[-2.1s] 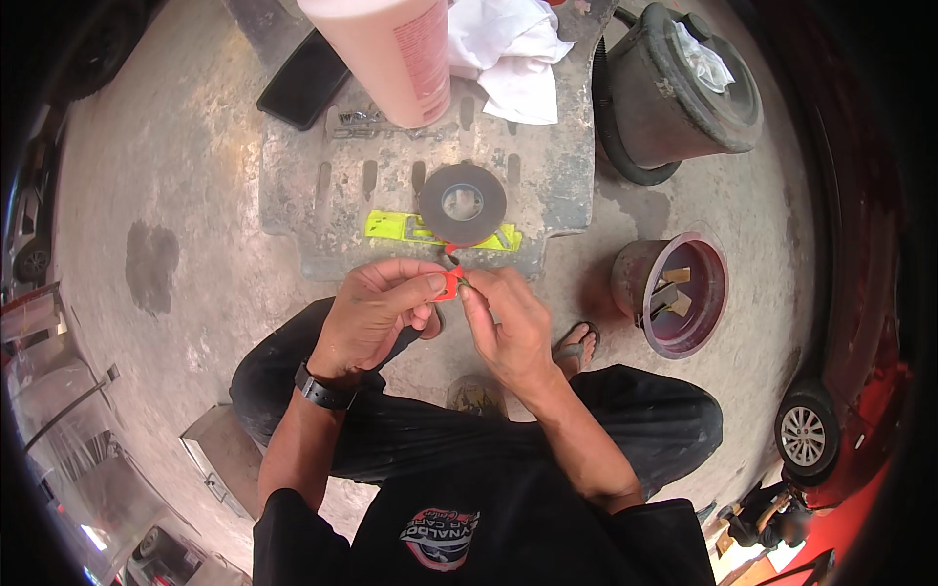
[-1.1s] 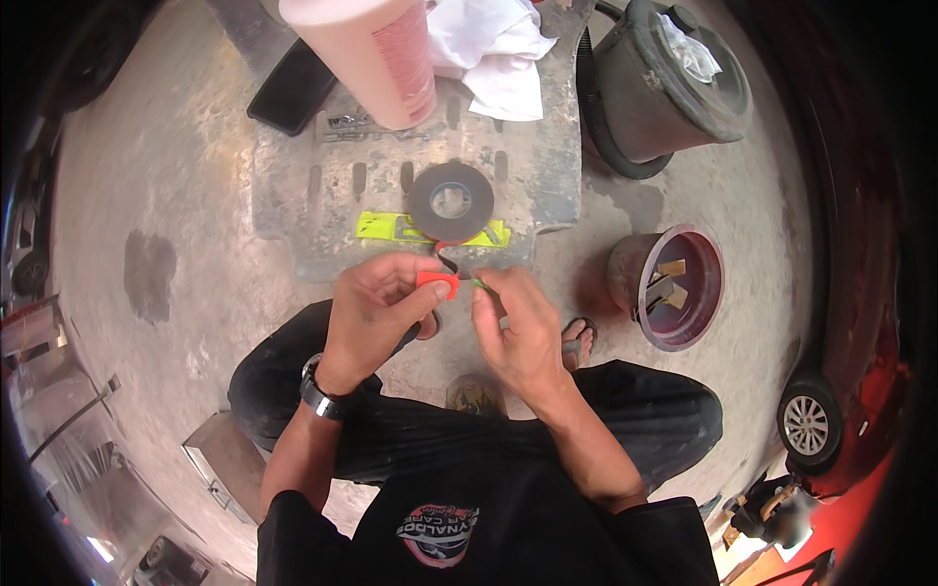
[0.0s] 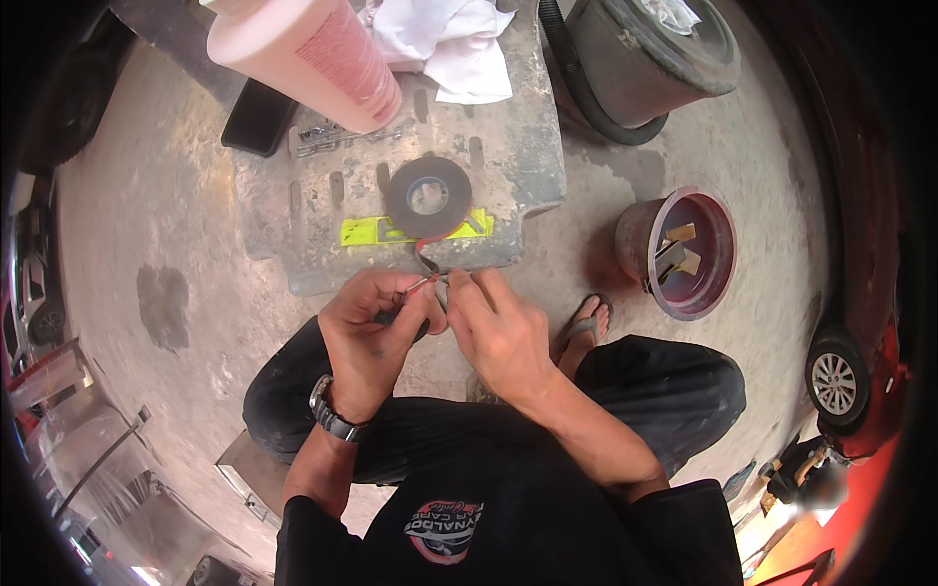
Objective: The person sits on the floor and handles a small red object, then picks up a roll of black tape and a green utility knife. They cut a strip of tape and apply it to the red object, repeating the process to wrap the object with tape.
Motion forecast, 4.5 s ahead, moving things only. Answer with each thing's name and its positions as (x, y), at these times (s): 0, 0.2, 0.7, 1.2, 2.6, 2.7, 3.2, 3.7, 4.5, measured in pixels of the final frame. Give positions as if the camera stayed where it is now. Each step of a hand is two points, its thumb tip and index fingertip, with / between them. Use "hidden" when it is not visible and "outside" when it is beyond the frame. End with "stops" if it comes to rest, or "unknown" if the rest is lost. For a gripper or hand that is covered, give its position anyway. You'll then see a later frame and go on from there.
small chrome emblem with red tape backing: (419, 284) (419, 281) (396, 274) (426, 307) hidden hidden (682, 230) (686, 245) (690, 267)
green utility knife: (444, 278) (443, 277) (488, 283) (548, 292) (734, 369) (746, 350) (763, 270) (706, 246) (740, 274)
left hand: (430, 294)/(424, 287) (424, 289)/(422, 281) (403, 280)/(401, 268) (436, 316)/(427, 291) (653, 311)/(667, 281) (676, 289)/(684, 264) (692, 215)/(700, 220) (679, 243)/(664, 234) (697, 275)/(696, 251)
right hand: (456, 307)/(455, 278) (453, 303)/(452, 279) (454, 308)/(451, 290) (495, 292)/(491, 270) (703, 402)/(689, 384) (711, 383)/(702, 363) (744, 301)/(729, 271) (703, 254)/(692, 249) (737, 279)/(716, 279)

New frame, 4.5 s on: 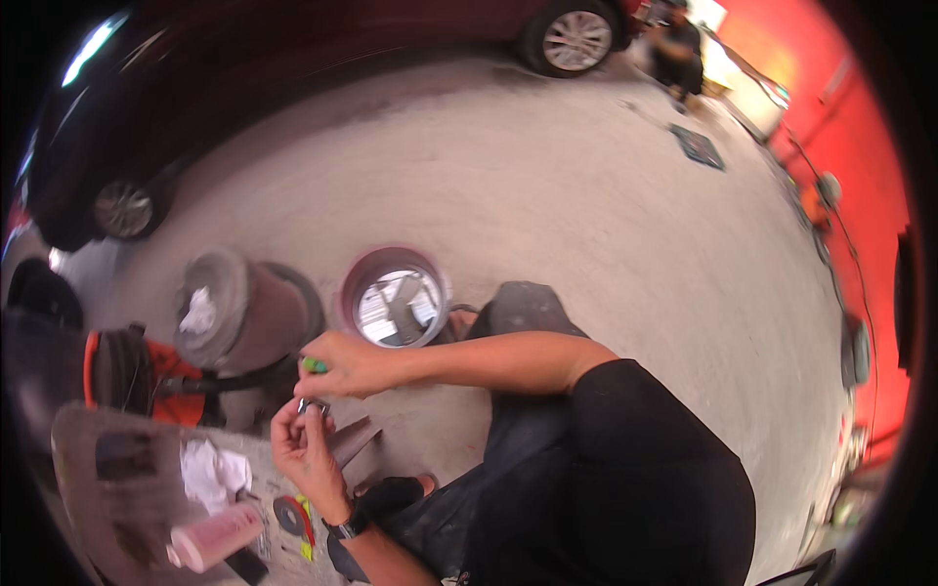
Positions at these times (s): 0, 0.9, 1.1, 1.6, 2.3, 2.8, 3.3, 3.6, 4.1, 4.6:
small chrome emblem with red tape backing: (312, 406) (291, 378) (301, 376) (295, 378) (288, 299) (296, 288) (298, 284) (302, 284) (301, 281) (294, 291)
green utility knife: (314, 365) (325, 344) (334, 346) (328, 352) (318, 288) (324, 278) (323, 275) (327, 277) (327, 275) (318, 282)
left hand: (315, 404)/(306, 395) (293, 388)/(271, 376) (307, 387)/(289, 372) (297, 384)/(287, 372) (381, 472)/(395, 410) (463, 536)/(684, 419) (531, 527)/(695, 407) (587, 490)/(704, 405) (626, 447)/(705, 400) (614, 447)/(707, 388)
right hand: (304, 384)/(322, 381) (306, 369)/(311, 360) (316, 370)/(315, 370) (309, 371)/(309, 365) (297, 298)/(305, 297) (303, 288)/(309, 288) (309, 282)/(315, 280) (316, 286)/(323, 285) (318, 285)/(327, 286) (308, 290)/(314, 289)

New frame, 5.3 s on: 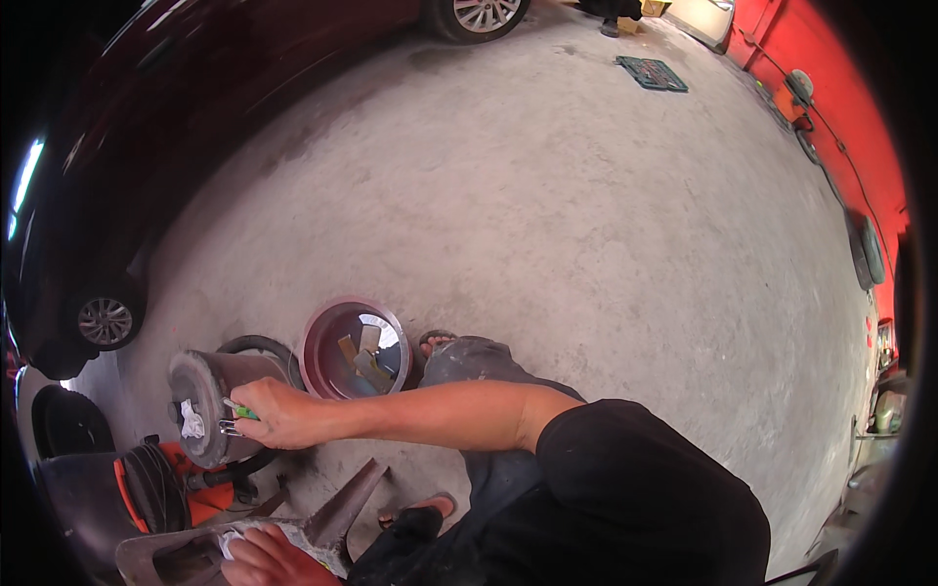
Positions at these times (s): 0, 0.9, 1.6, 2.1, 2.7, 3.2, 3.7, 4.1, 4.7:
small chrome emblem with red tape backing: (229, 428) (272, 494) (270, 493) (267, 490) (264, 497) (267, 479) (272, 477) stops
green utility knife: (245, 413) (268, 476) (265, 476) (268, 474) (266, 481) (277, 459) (285, 452) (288, 456) (289, 446)
left hand: outside (263, 497)/(258, 485) (258, 498)/(257, 487) (258, 497)/(262, 490) (258, 499)/(266, 494) (276, 483)/(271, 473) (279, 485)/(270, 476) (283, 485)/(269, 480) (281, 481)/(276, 471)
right hand: (238, 428)/(245, 417) (281, 486)/(280, 476) (274, 486)/(272, 476) (277, 487)/(274, 473) (277, 491)/(273, 479) (271, 477)/(273, 469) (277, 477)/(281, 469) (278, 476)/(275, 468) (280, 472)/(288, 465)

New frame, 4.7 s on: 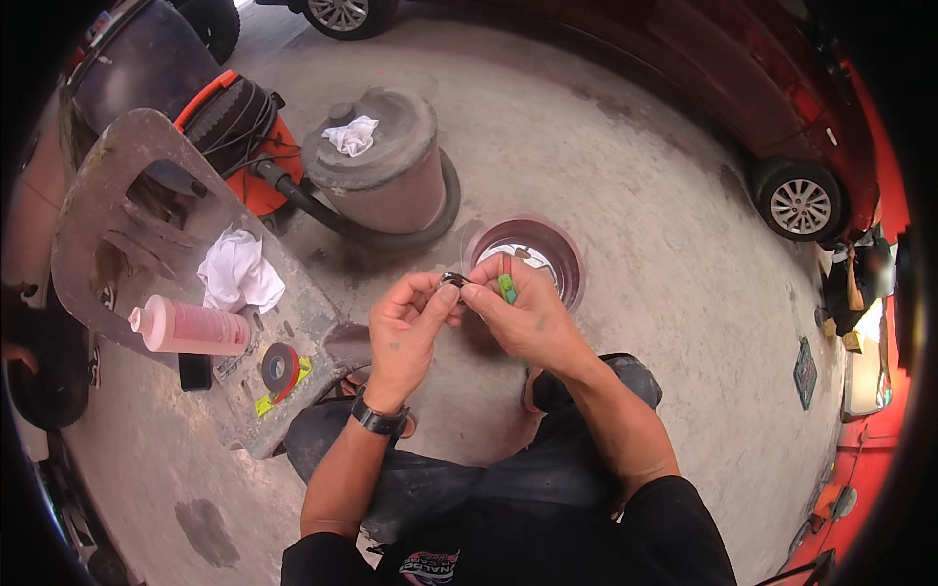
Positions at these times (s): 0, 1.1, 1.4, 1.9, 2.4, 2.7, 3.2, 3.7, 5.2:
small chrome emblem with red tape backing: (454, 280) (435, 311) (392, 274) (367, 259) (429, 273) (442, 282) (444, 293) (381, 261) (423, 280)
green utility knife: (507, 286) (502, 303) (494, 246) (492, 264) (488, 284) (491, 289) (488, 297) (476, 281) (467, 291)
left hand: (447, 291)/(449, 278) (419, 285)/(455, 296) (378, 271)/(403, 258) (346, 260)/(365, 243) (421, 277)/(418, 257) (443, 293)/(439, 271) (431, 285)/(434, 278) (369, 265)/(399, 243) (408, 282)/(438, 265)
right hand: (466, 287)/(471, 290) (472, 310)/(466, 294) (466, 247)/(471, 255) (430, 288)/(423, 287) (462, 280)/(462, 280) (459, 289)/(453, 288) (459, 293)/(457, 295) (480, 292)/(472, 282) (468, 302)/(472, 291)

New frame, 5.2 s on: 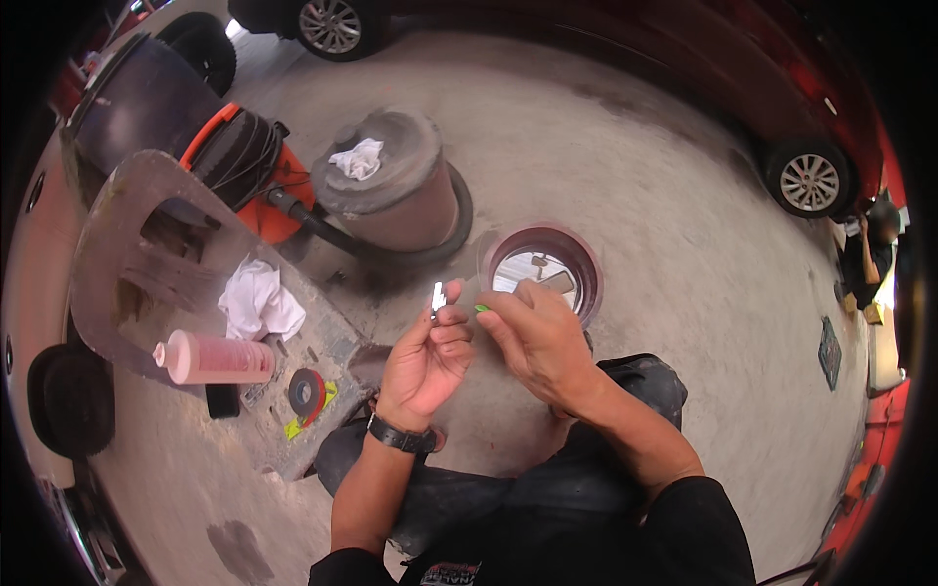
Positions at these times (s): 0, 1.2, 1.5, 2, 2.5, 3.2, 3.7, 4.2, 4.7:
small chrome emblem with red tape backing: (438, 300) (458, 305) stops
green utility knife: (482, 308) (481, 321) (481, 323) (479, 322) (476, 329) (480, 322) (480, 327) (479, 323) (482, 318)
left hand: (425, 304)/(452, 284) (441, 310)/(455, 288) stops
right hand: (483, 319)/(487, 308) (480, 335)/(486, 325) (482, 335)/(486, 325) (478, 333)/(483, 322) (475, 343)/(488, 333) (481, 335)/(491, 324) (479, 341)/(492, 330) (481, 336)/(489, 326) (482, 332)/(492, 322)

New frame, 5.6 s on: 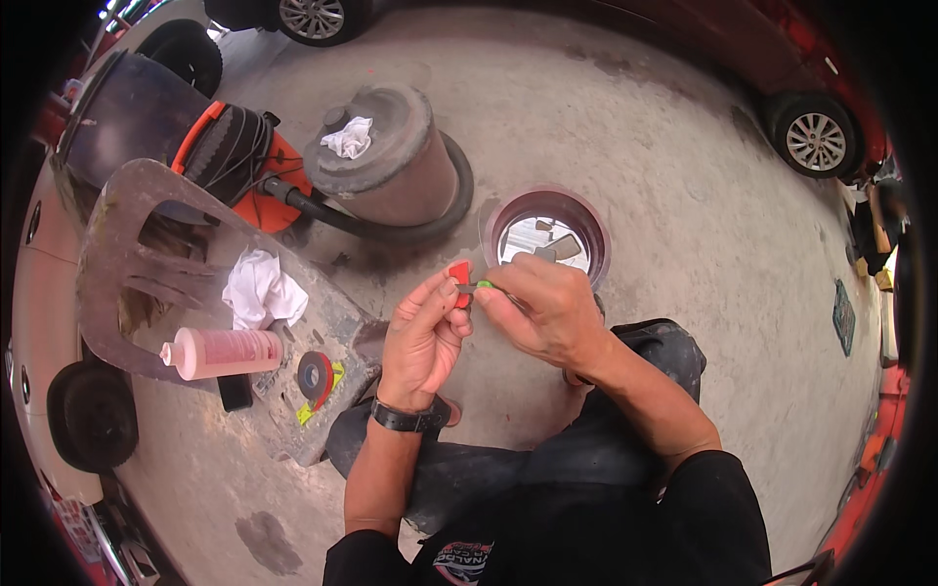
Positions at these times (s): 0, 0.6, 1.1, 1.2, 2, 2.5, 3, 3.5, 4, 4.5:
small chrome emblem with red tape backing: (460, 283) (464, 278) (458, 278) (460, 281) (466, 285) (472, 286) (468, 285) (474, 289) (473, 287) (475, 297)
green utility knife: (484, 286) (483, 281) (490, 273) (492, 279) (495, 277) (492, 276) (499, 275) (495, 272) (503, 270) (495, 279)
left hand: (442, 282)/(459, 259) (445, 279)/(460, 257) (444, 280)/(461, 257) (443, 278)/(461, 256) (450, 283)/(467, 260) (452, 285)/(472, 260) (453, 283)/(472, 261) (457, 286)/(476, 262) (455, 285)/(476, 262) (459, 287)/(472, 278)
right hand: (481, 296)/(490, 286) (482, 293)/(491, 284) (490, 285)/(500, 277) (490, 292)/(501, 282) (494, 290)/(504, 280) (490, 289)/(500, 277) (498, 285)/(508, 276) (493, 287)/(501, 276) (502, 282)/(510, 273) (495, 292)/(507, 280)

